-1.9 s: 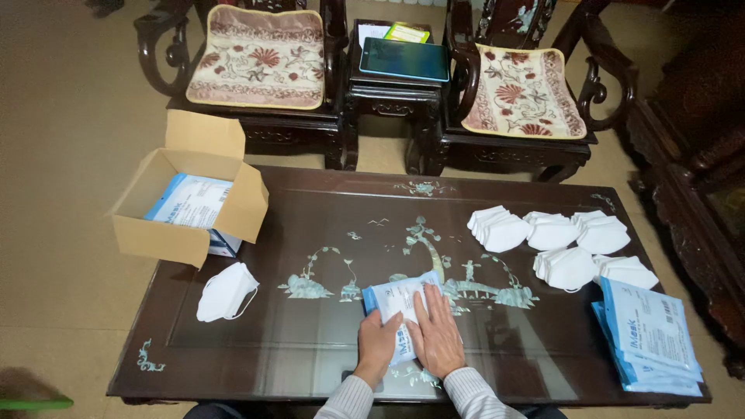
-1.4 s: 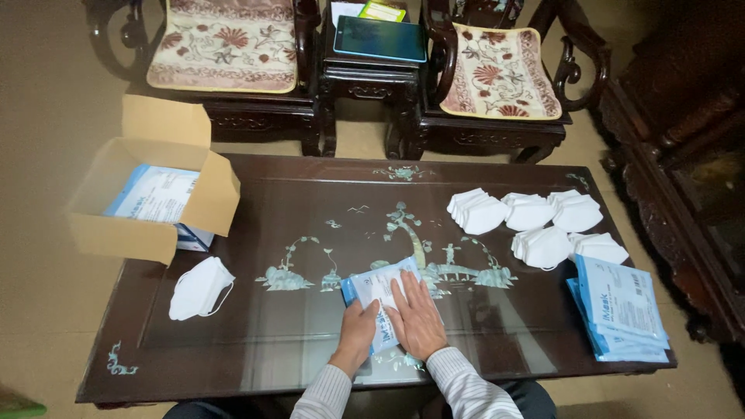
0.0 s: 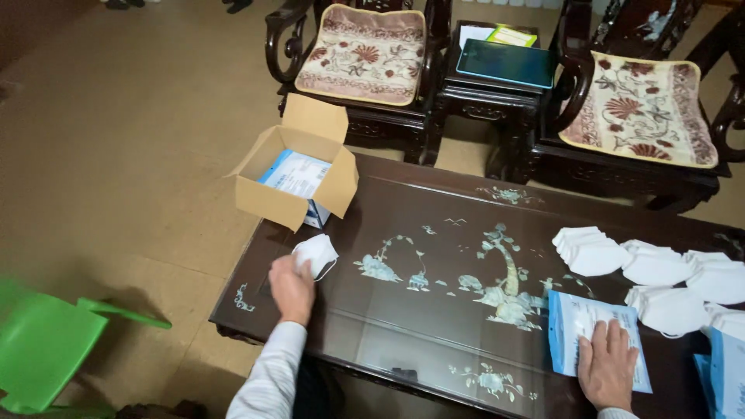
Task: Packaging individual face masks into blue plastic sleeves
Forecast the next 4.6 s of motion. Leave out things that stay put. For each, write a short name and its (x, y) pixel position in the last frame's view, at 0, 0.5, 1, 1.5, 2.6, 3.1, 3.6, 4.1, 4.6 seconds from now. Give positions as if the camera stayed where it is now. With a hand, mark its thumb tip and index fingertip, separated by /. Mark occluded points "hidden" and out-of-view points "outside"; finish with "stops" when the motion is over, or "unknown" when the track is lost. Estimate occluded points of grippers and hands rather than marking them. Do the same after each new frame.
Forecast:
blue and white plastic sleeve: (596, 338) (596, 338) (596, 338) (596, 338) (596, 338) (596, 338) (596, 338) (532, 324) (479, 315)
white folded face mask: (313, 254) (312, 253) (451, 312) (448, 302) (449, 317) (451, 313) (454, 316) (473, 323) (444, 312)
left hand: (307, 262)/(296, 253) (302, 270)/(291, 257) (434, 310)/(423, 316) (445, 307)/(448, 311) (420, 289)/(445, 297) (448, 308)/(449, 306) (454, 308)/(450, 307) (476, 316)/(472, 317) (442, 294)/(447, 310)
right hand: (584, 340)/(599, 324) (579, 343)/(601, 323) (478, 311)/(469, 319) (457, 316)/(455, 318) (463, 315)/(464, 309) (522, 316)/(520, 313) (553, 338)/(571, 334) (520, 329)/(523, 332) (462, 320)/(472, 311)

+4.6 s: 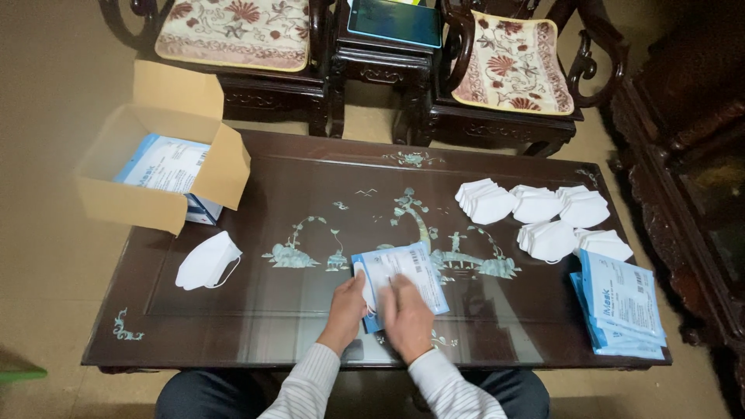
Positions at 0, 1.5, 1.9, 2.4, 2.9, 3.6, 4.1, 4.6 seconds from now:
blue and white plastic sleeve: (399, 283) (390, 279) (396, 284) (441, 280) (505, 285) stops
white folded face mask: (207, 261) (207, 261) (207, 261) (207, 261) (207, 261) (214, 256) (211, 255) (370, 281)
left hand: (362, 269)/(369, 284) (385, 279)/(381, 286) (379, 282)/(370, 294) (334, 281)/(332, 278) (322, 276)/(323, 273) (206, 274)/(179, 255) (196, 267)/(193, 269) (359, 283)/(357, 285)
right hand: (384, 291)/(393, 279) (393, 291)/(399, 260) (388, 293)/(395, 263) (425, 285)/(431, 262) (494, 289)/(501, 269) (492, 287)/(500, 265) (490, 286)/(511, 264) (379, 286)/(372, 285)

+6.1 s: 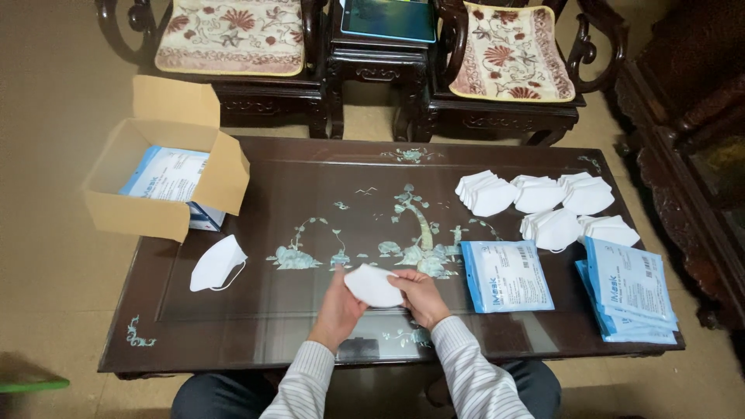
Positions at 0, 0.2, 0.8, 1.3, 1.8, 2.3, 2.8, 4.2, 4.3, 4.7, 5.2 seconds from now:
blue and white plastic sleeve: (506, 276) (506, 276) (505, 274) (459, 275) (399, 281) (395, 283) (397, 279) (498, 279) stops
white folded face mask: (375, 285) (372, 278) (371, 280) (391, 290) (368, 280) hidden hidden hidden hidden hidden hidden
left hand: (339, 263)/(366, 265) (373, 274)/(370, 273) (371, 279)/(371, 275) (387, 285)/(391, 283) (373, 286)/(381, 282) (379, 273)/(391, 269) (388, 280)/(392, 280) (345, 285)/(347, 274) (345, 282)/(344, 275) (210, 275)/(196, 275) (215, 282)/(202, 279)
right hand: (387, 278)/(389, 275) (387, 271)/(389, 270) (473, 285)/(492, 270) (452, 288)/(454, 283) (380, 301)/(387, 289) (401, 279)/(411, 250) (397, 284)/(401, 255) (496, 281)/(491, 265) (493, 285)/(496, 260) (490, 277)/(496, 257) (491, 277)/(496, 257)

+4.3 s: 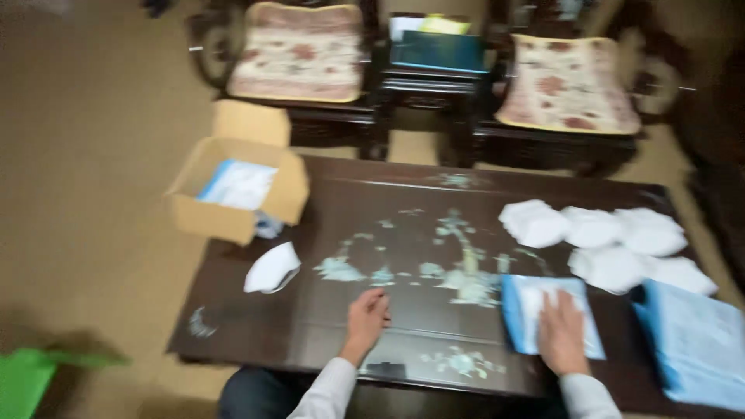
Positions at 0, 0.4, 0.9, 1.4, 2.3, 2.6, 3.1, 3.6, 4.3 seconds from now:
white folded face mask: (271, 268) (272, 264) (275, 265) (277, 265) (413, 284) (416, 284) (415, 283) (417, 314) (415, 303)
left hand: (386, 298)/(386, 292) (265, 278)/(254, 276) (268, 284)/(257, 281) (271, 282)/(263, 283) (415, 294)/(412, 297) (417, 298)/(412, 298) (416, 303)/(415, 301) (413, 308)/(414, 302) (413, 299)/(414, 297)
right hand: (540, 320)/(544, 294) (536, 311)/(544, 290) (538, 311)/(544, 290) (537, 311)/(545, 291) (420, 298)/(420, 300) (422, 296)/(421, 300) (424, 301)/(422, 300) (436, 291)/(429, 297) (475, 292)/(480, 283)

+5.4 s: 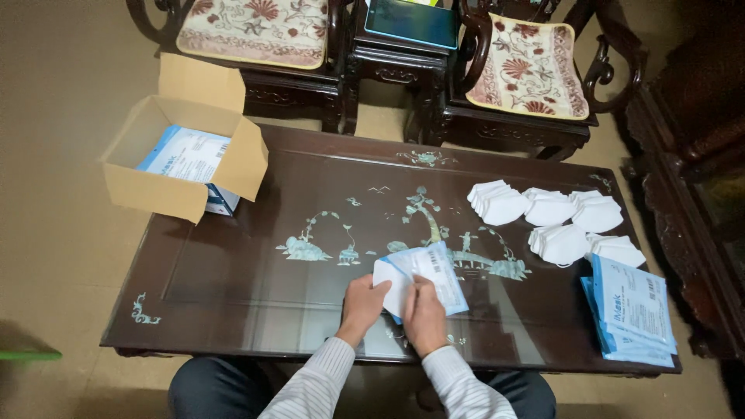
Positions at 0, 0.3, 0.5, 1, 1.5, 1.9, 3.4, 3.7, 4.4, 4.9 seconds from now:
blue and white plastic sleeve: (426, 280) (401, 284) (398, 283) (402, 280) (402, 280) (403, 280) (187, 155) (177, 154) (184, 150) (184, 150)
white folded face mask: (391, 285) (368, 289) hidden hidden hidden hidden hidden hidden hidden hidden
stack of white face masks: (559, 243) (559, 243) (559, 243) (559, 243) (559, 243) (559, 243) (559, 243) (559, 243) (559, 243) (515, 252)
left hand: (388, 283)/(374, 295) (372, 277)/(377, 282) (368, 256)/(384, 269) (413, 270)/(409, 274) (414, 273)/(407, 274) (397, 275)/(401, 274) (198, 183)/(196, 146) (187, 181)/(182, 163) unknown
right hand: (410, 290)/(412, 290) (384, 297)/(392, 284) (410, 281)/(422, 254) stops

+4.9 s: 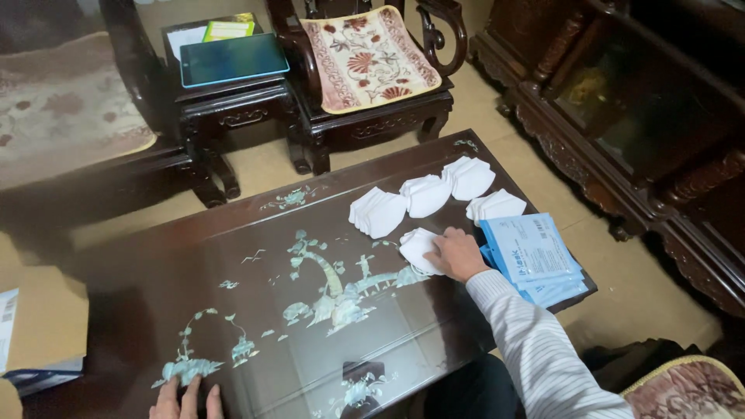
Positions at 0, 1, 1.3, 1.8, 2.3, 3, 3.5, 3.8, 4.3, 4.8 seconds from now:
stack of white face masks: (424, 249) (208, 367) (93, 416) outside stops
white folded face mask: hidden hidden hidden outside (283, 357) (280, 350) (297, 374) (289, 362) (283, 372) (289, 370)
blue and white plastic sleeve: (527, 248) (527, 248) (527, 248) (527, 248) (527, 248) (527, 248) (527, 248) (527, 248) (527, 253) (461, 276)
left hand: (215, 388)/(197, 378) (197, 386)/(183, 380) outside outside (260, 368)/(264, 360) (282, 369)/(286, 366) (288, 376)/(289, 365) (266, 373)/(281, 354) (280, 370)/(282, 364) (284, 368)/(290, 360)
right hand: (425, 254)/(438, 245) (274, 371)/(289, 342) (344, 343)/(363, 307) (349, 341)/(365, 308) (296, 357)/(294, 357) (296, 363)/(295, 362) (307, 351)/(299, 354) (304, 351)/(311, 339) (487, 281)/(509, 268) (440, 314)/(442, 312)

